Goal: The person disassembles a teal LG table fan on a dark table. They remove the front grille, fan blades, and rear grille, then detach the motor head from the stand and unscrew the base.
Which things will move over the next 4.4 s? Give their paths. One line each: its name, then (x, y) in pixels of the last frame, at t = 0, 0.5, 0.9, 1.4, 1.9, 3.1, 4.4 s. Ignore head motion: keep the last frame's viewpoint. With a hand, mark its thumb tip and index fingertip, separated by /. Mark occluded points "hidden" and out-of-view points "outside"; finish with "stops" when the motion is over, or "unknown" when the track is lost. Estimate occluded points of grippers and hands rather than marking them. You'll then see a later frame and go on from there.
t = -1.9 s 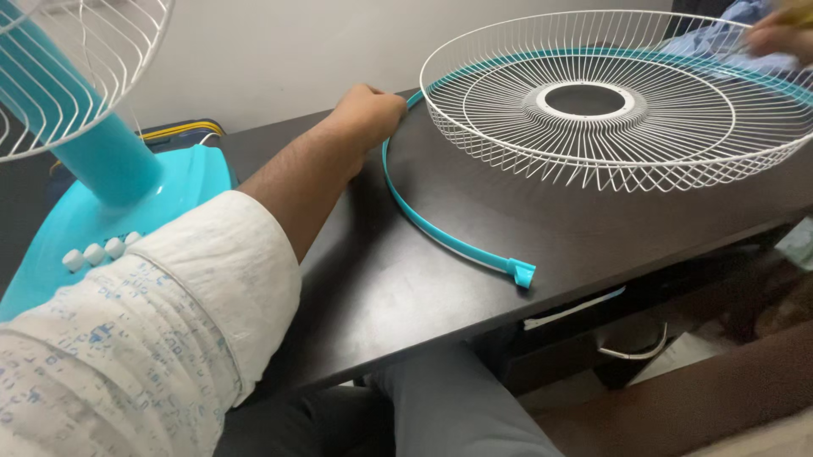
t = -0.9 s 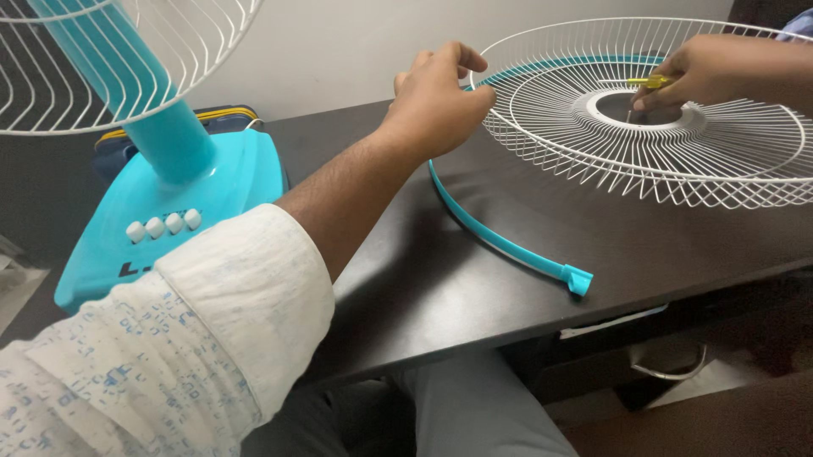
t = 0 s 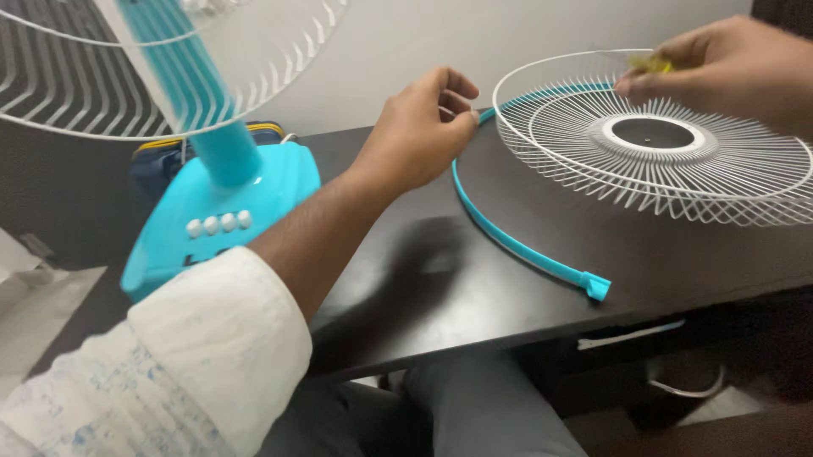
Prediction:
yellow-handled screwdriver: (648, 63) (479, 150) (399, 153) (331, 144) (322, 134) (332, 150) (408, 93)
left hand: (470, 116)/(467, 95) (332, 158)/(334, 144) (245, 184)/(251, 170) (215, 175)/(183, 138) (240, 144)/(187, 101) (270, 152)/(224, 100) (37, 109)/(44, 65)
right hand: (630, 93)/(636, 92) (462, 178)/(487, 166) (389, 178)/(415, 170) (323, 158)/(336, 153) (321, 149)/(325, 146) (328, 165)/(336, 162) (427, 20)/(399, 79)

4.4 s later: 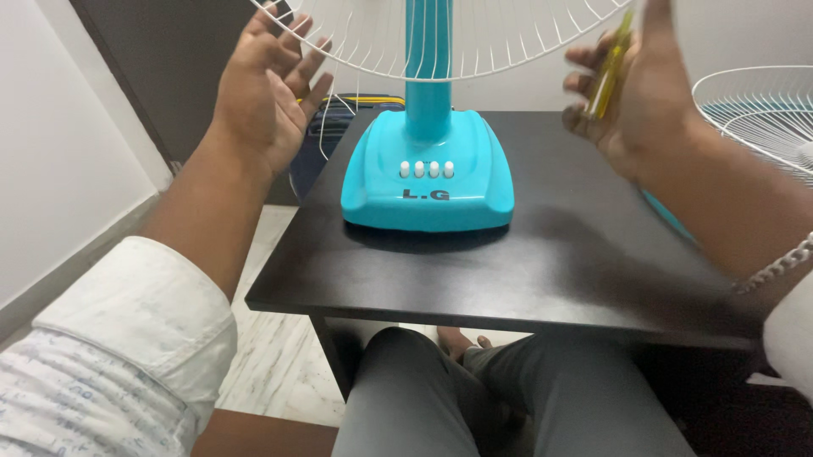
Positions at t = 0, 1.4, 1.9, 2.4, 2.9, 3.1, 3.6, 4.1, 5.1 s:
yellow-handled screwdriver: (611, 66) outside outside outside outside outside outside outside outside
left hand: (281, 47)/(282, 9) (279, 27)/outside outside outside outside outside outside outside outside
right hand: outside/(601, 51) outside outside outside outside outside outside outside outside

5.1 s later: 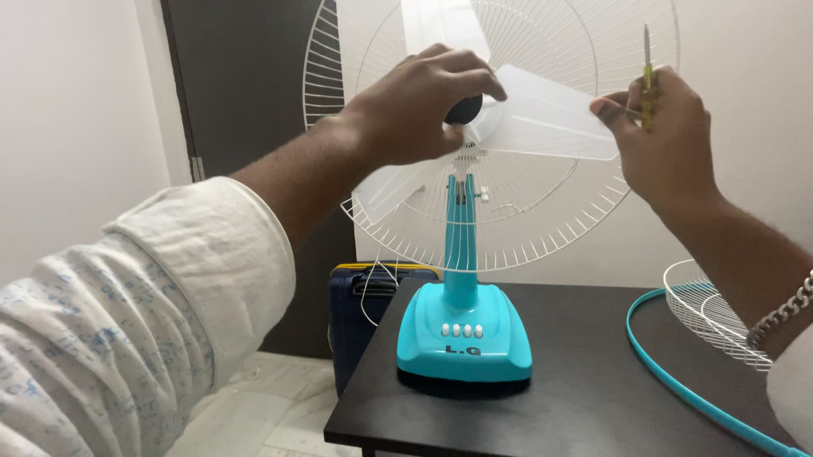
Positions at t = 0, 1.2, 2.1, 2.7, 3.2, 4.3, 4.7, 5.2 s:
yellow-handled screwdriver: (648, 81) (642, 92) (644, 93) (641, 94) (645, 93) (646, 94) (645, 93) (642, 121)
black round blade cap: (461, 102) (457, 100) (461, 99) (461, 104) (465, 103) (465, 103) (573, 342) hidden
left hand: (463, 120)/(494, 92) (459, 117)/(464, 79) (470, 114)/(472, 82) (459, 110)/(488, 87) (465, 111)/(499, 82) (464, 103)/(483, 85) (476, 130)/(498, 67) outside
right hand: (601, 106)/(624, 107) (598, 114)/(619, 117) (598, 115)/(619, 120) (598, 115)/(619, 122) (598, 114)/(620, 123) (601, 114)/(623, 127) (599, 109)/(623, 127) (600, 136)/(620, 148)

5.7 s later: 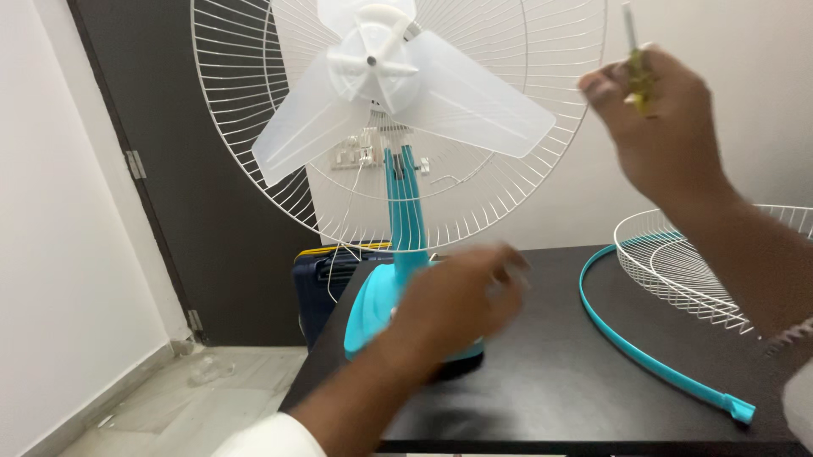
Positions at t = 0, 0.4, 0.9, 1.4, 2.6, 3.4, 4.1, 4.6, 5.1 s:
yellow-handled screwdriver: (636, 66) (670, 102) (647, 106) (616, 91) (636, 62) outside outside outside outside
white three-blade fan propeller: (373, 63) (373, 63) (375, 64) (381, 53) (420, 82) (737, 134) (792, 242) (771, 240) (748, 242)
left hand: (521, 288)/(520, 269) (331, 103)/(301, 65) (368, 158)/(299, 40) (401, 140)/(331, 44) (404, 177)/(370, 53) (688, 226)/(669, 104) (610, 266)/(607, 220) (586, 267)/(585, 230) (594, 263)/(591, 227)
right hand: (591, 87)/(602, 95) (635, 119)/(635, 145) (625, 105)/(616, 145) (569, 118)/(591, 130) (532, 143)/(610, 93) (772, 264)/outside outside (806, 288)/outside (788, 286)/outside

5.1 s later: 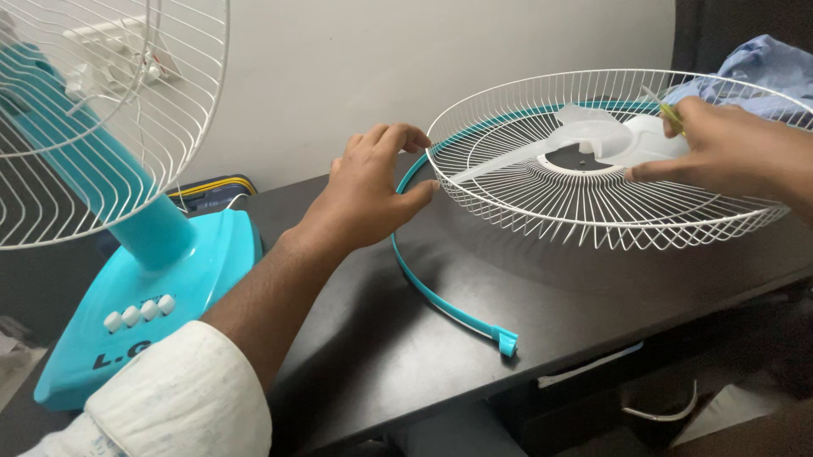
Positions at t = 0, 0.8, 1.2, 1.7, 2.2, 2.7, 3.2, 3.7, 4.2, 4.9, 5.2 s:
yellow-handled screwdriver: (668, 114) (575, 102) (459, 192) (369, 239) (345, 216) (331, 211) (348, 208) (340, 207) (314, 218) (324, 210) (317, 208)
white three-blade fan propeller: (594, 137) (512, 188) stops
left hand: (429, 193)/(423, 147) (360, 238)/(356, 194) (287, 303)/(288, 261) (201, 342)/(204, 302) (178, 324)/(180, 283) (153, 292)/(148, 254) (166, 287)/(155, 245) (178, 289)/(172, 251) (174, 292)/(167, 253) (173, 289)/(168, 251) (164, 282)/(158, 244)
right hand: (630, 179)/(681, 139) (518, 166)/(560, 146) (418, 250)/(458, 225) (329, 303)/(380, 275) (309, 283)/(362, 260) (288, 273)/(348, 245) (309, 269)/(365, 240) (309, 267)/(363, 243) (274, 276)/(340, 253) (291, 267)/(348, 248) (293, 229)/(330, 244)

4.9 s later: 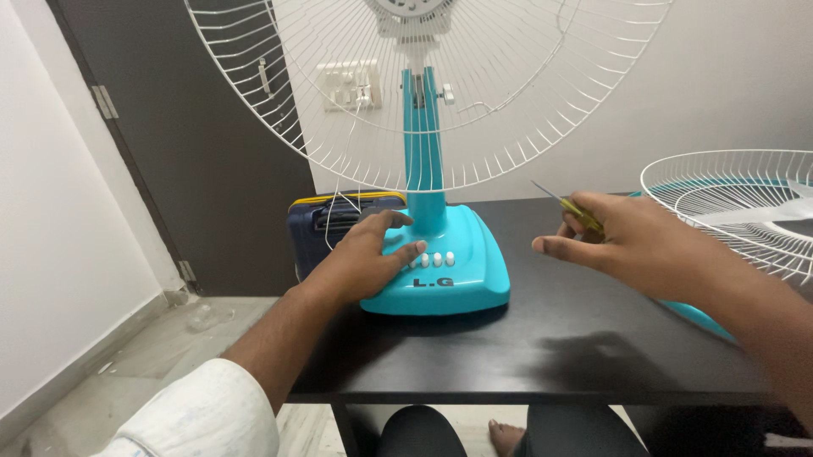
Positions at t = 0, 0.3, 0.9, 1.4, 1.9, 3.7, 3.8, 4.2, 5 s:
yellow-handled screwdriver: (572, 208) (566, 205) (585, 89) (679, 23) (690, 24) hidden hidden outside outside
left hand: (423, 249)/(405, 222) (422, 241)/(403, 215) (301, 40)/outside (222, 48)/(208, 19) (227, 54)/(215, 24) unknown
right hand: (537, 248)/(576, 243) (551, 217)/(558, 238) (553, 124)/(568, 129) (594, 64)/(657, 41) (622, 44)/(660, 46) outside outside outside outside

